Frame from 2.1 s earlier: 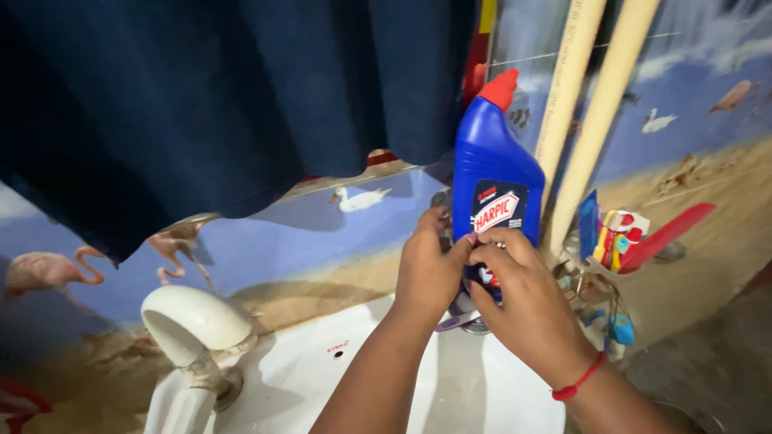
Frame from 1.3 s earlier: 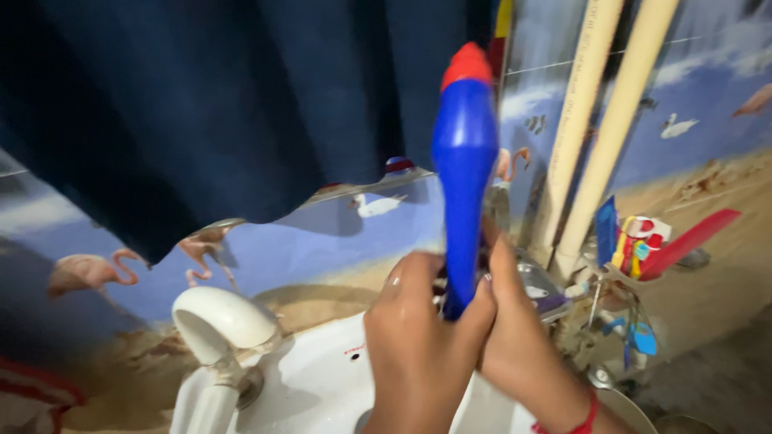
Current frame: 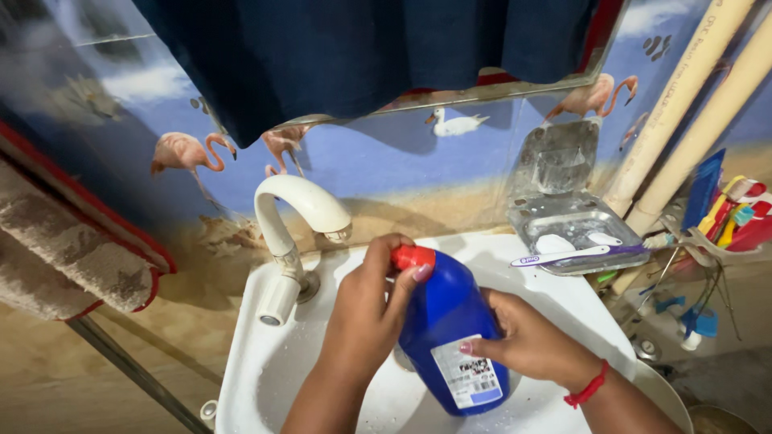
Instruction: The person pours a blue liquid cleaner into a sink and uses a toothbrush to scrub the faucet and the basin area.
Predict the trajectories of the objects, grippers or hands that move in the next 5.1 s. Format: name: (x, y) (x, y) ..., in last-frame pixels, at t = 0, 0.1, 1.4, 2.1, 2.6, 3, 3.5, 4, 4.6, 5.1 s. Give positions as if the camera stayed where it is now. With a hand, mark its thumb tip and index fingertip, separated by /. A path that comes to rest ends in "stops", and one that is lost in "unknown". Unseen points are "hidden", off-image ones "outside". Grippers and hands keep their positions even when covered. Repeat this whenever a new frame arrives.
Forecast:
blue Harpic cleaner bottle: (449, 332) (448, 335) (450, 339) (463, 345) (423, 295) (422, 299) (429, 293) (445, 320) (424, 326) (454, 302)
red bottle cap: (414, 259) (407, 269) (395, 288) (419, 258) (563, 214) (570, 219) stops
left hand: (422, 266)/(404, 245) (422, 275)/(394, 261) (406, 276)/(392, 277) (457, 273)/(413, 237) (548, 233)/(547, 204) (569, 246)/(574, 215) (571, 240)/(563, 212) (421, 311)/(365, 280) (410, 331)/(390, 303) (392, 345)/(361, 327)
right hand: (461, 350)/(450, 307) (460, 356)/(446, 311) (463, 358)/(447, 318) (467, 360)/(451, 326) (450, 334)/(441, 313) (442, 343)/(440, 323) (452, 334)/(452, 309) (451, 339)/(455, 309) (459, 364)/(451, 299) (496, 323)/(461, 255)

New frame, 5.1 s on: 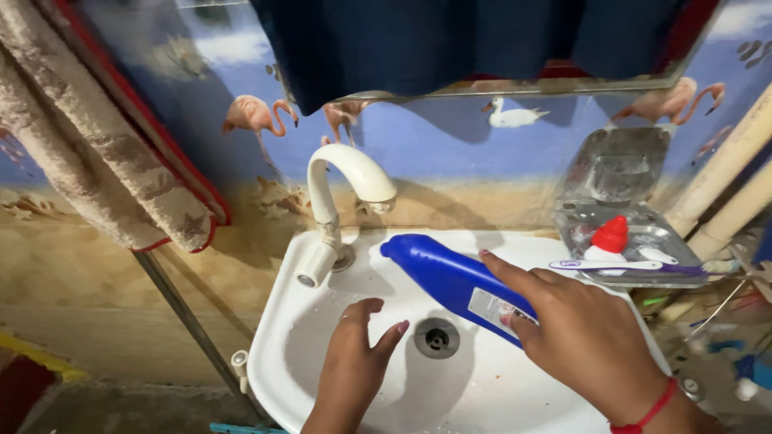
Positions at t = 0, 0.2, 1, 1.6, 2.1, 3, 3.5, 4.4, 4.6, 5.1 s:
blue Harpic cleaner bottle: (468, 291) (457, 289) (436, 272) (418, 269) (409, 272) (418, 262) (453, 259) (538, 284) (490, 291) (404, 328)
left hand: (404, 325)/(377, 304) (395, 321)/(379, 299) (392, 314)/(385, 293) (389, 318)/(383, 296) (393, 321)/(386, 300) (397, 329)/(392, 308) (399, 330)/(394, 307) (431, 331)/(426, 313) (389, 319)/(382, 300) (320, 320)/(317, 300)
right hand: (507, 317)/(482, 246) (500, 324)/(478, 253) (470, 303)/(444, 236) (452, 293)/(426, 236) (445, 294)/(412, 241) (452, 275)/(411, 226) (482, 274)/(453, 225) (584, 316)/(554, 247) (524, 317)/(496, 252) (441, 338)/(399, 286)

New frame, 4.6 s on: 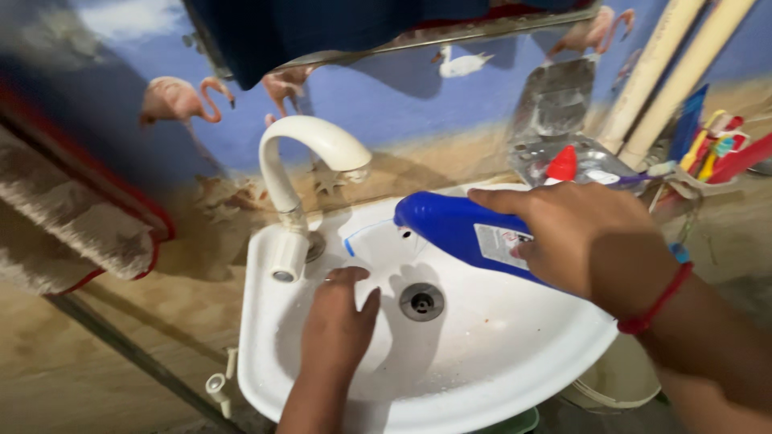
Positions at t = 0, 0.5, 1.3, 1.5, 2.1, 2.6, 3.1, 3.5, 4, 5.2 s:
blue Harpic cleaner bottle: (478, 235) (402, 292) (512, 316) (545, 310) (556, 289) (559, 287) (630, 275) (705, 308) (675, 360) (338, 296)
left hand: (375, 293)/(364, 275) (302, 312)/(294, 292) (370, 324)/(369, 301) (383, 323)/(383, 299) (434, 297)/(436, 277) (440, 303)/(446, 284) (419, 310)/(423, 289) (421, 308)/(418, 287) (395, 333)/(388, 311) (248, 369)/(244, 344)
right hand: (516, 251)/(476, 195) (442, 292)/(387, 250) (562, 330)/(503, 272) (595, 323)/(535, 268) (595, 305)/(552, 248) (607, 310)/(556, 245) (688, 303)/(639, 237) outside/(702, 266) (760, 390)/(657, 308) (393, 308)/(331, 253)

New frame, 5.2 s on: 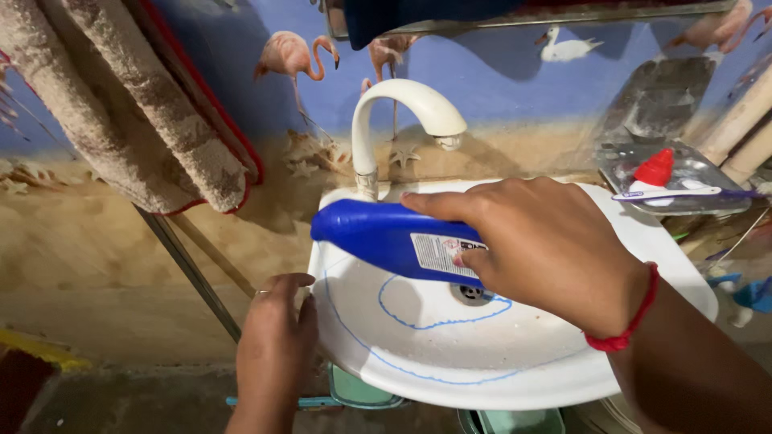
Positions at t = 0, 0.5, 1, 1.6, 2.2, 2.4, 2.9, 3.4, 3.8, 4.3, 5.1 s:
blue Harpic cleaner bottle: (413, 242) (448, 190) (519, 211) (620, 232) (592, 218) (635, 235) (768, 337) outside outside outside (694, 177)
left hand: (310, 302)/(308, 280) (322, 290)/(323, 269) (342, 287)/(341, 264) (378, 285)/(379, 259) (398, 284)/(401, 259) (410, 277)/(413, 258) (465, 270)/(473, 249) (491, 275)/(494, 252) (539, 266)/(550, 248) (539, 251)/(549, 231) (486, 247)/(493, 226)
right hand: (462, 261)/(411, 203) (491, 217)/(458, 150) (572, 244)/(533, 166) (663, 264)/(637, 193) (659, 239)/(604, 187) (696, 267)/(647, 196) outside/(754, 279) outside outside outside outside/(701, 134)

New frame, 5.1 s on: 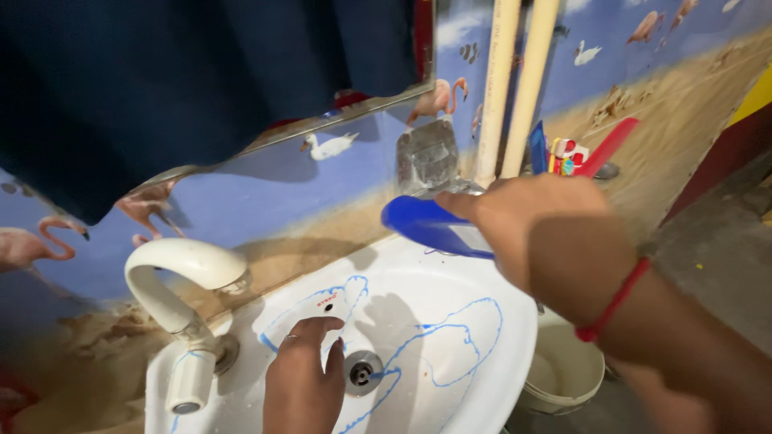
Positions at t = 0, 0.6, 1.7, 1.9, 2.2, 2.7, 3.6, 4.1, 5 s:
blue Harpic cleaner bottle: (449, 229) (454, 261) (610, 322) (625, 381) outside (314, 406) (393, 281) (409, 214) (347, 186)
left hand: (337, 344)/(337, 319) (330, 349)/(330, 325) (323, 366)/(321, 339) (303, 380)/(300, 351) (245, 422)/(240, 394) outside (200, 431)/(197, 402) outside/(253, 406) (126, 347)/(110, 318)
right hand: (510, 223)/(439, 193) (507, 275)/(469, 234) (654, 327)/(602, 261) (624, 348)/(558, 287) (583, 424)/(491, 386) (388, 420)/(312, 357) (439, 311)/(389, 235) (452, 220)/(395, 135) (378, 190)/(281, 116)

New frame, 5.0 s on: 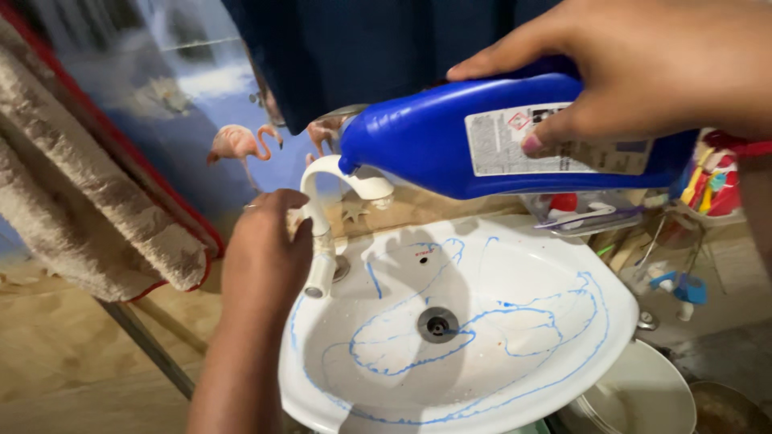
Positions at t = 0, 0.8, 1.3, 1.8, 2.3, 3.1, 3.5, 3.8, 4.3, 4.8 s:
blue Harpic cleaner bottle: (501, 139) (509, 150) (556, 160) (510, 143) (518, 139) (548, 170) (554, 228) (511, 242) (483, 238) (495, 193)
left hand: (306, 224)/(301, 202) (315, 254)/(291, 220) (321, 284)/(305, 261) (333, 300)/(321, 278) (331, 301)/(318, 278) (330, 300)/(321, 277) (345, 301)/(335, 278) (387, 298)/(370, 271) (463, 293)/(459, 259) (478, 237)/(461, 211)
right hand: (528, 146)/(464, 76) (542, 160)/(475, 91) (590, 170)/(513, 92) (555, 139)/(471, 79) (571, 131)/(474, 87) (578, 179)/(501, 99) (577, 249)/(560, 170) (524, 280)/(528, 245) (491, 273)/(499, 238) (587, 210)/(596, 179)

